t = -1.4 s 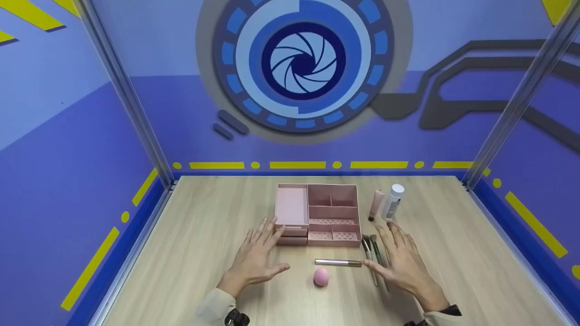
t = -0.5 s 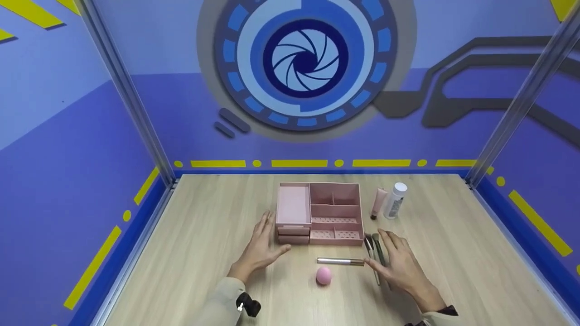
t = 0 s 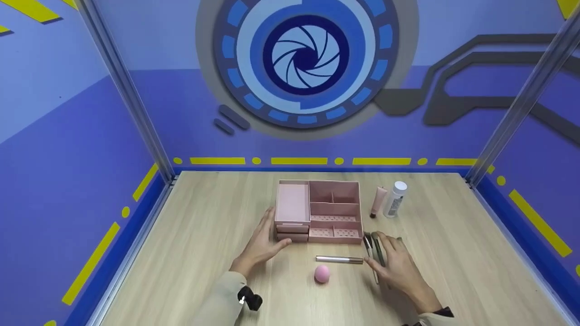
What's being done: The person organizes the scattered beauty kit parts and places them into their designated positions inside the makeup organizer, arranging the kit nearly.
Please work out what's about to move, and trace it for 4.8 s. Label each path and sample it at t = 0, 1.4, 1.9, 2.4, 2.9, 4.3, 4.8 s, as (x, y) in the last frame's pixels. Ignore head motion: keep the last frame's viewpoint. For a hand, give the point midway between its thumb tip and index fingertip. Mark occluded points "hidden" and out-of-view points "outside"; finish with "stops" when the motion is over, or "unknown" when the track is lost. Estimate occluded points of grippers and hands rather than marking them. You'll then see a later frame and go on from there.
pale-handled makeup brush with dark bristles: (372, 255) (372, 255) (372, 255) (368, 247) (367, 246) (367, 237) (364, 233)
left hand: (286, 226) (285, 214) stops
right hand: (373, 248) (371, 244) (370, 244) (369, 244) (370, 248) (372, 236) (370, 234)

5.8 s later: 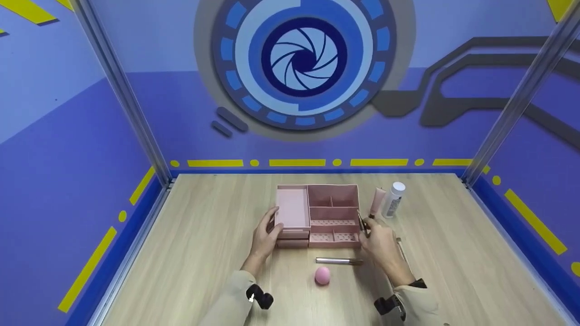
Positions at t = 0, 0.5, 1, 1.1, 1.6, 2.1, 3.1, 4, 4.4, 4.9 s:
pale-handled makeup brush with dark bristles: (364, 229) (357, 223) (348, 217) (345, 215) (333, 214) (320, 212) (302, 210) (295, 208) (291, 208) (290, 211)
right hand: (365, 228) (359, 223) (350, 216) (347, 214) (333, 208) (321, 205) (300, 200) (295, 199) (292, 199) (288, 196)

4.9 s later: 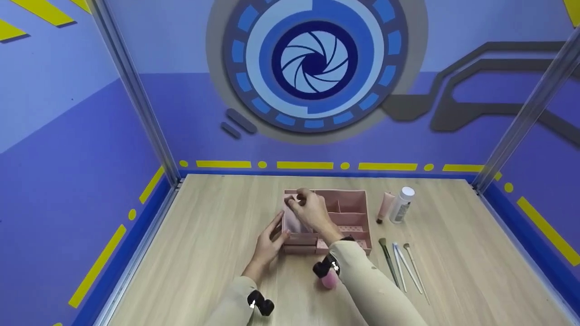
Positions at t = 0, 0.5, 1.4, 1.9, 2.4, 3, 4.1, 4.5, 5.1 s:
right hand: (296, 199) (298, 199) (310, 203) (325, 208) (334, 213) (351, 221) (385, 237) (388, 242) (388, 247)

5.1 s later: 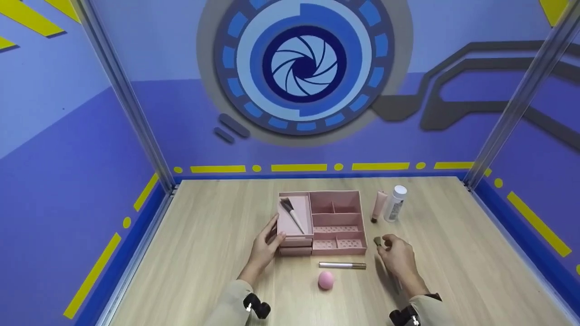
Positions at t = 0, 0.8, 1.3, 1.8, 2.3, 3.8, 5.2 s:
green makeup brush: (380, 246) (380, 246) (381, 251) (382, 252) (380, 252) (367, 236) (345, 218)
right hand: (383, 245) (382, 250) (381, 250) (382, 251) (383, 253) (367, 225) (344, 207)

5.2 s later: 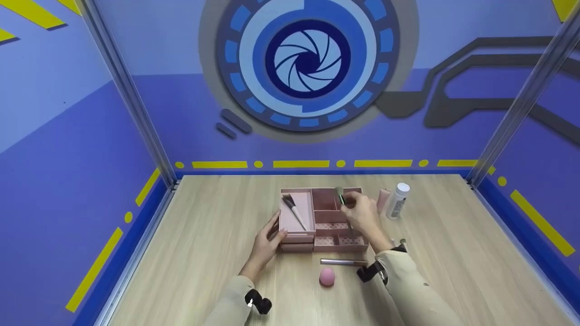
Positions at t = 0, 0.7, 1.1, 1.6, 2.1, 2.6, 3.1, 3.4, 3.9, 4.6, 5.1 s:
green makeup brush: (348, 216) (332, 211) (325, 211) (316, 208) (312, 207) (307, 207) stops
right hand: (346, 204) (331, 199) (323, 199) (315, 197) (312, 196) (307, 198) (305, 196) (306, 197) (308, 196) (321, 198) (331, 201)

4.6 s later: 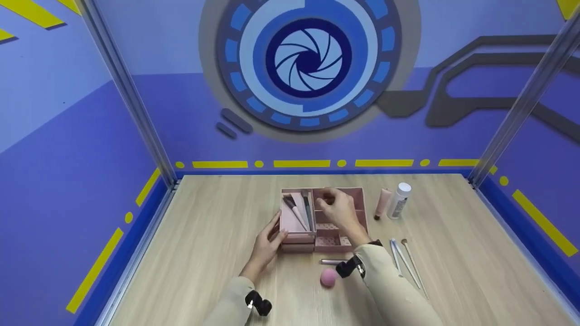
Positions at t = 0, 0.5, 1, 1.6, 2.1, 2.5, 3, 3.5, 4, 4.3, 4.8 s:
right hand: (322, 198) (332, 201) (346, 204) (357, 210) (373, 216) (387, 220) (399, 227) (409, 234) (412, 245) (412, 249) (415, 254)

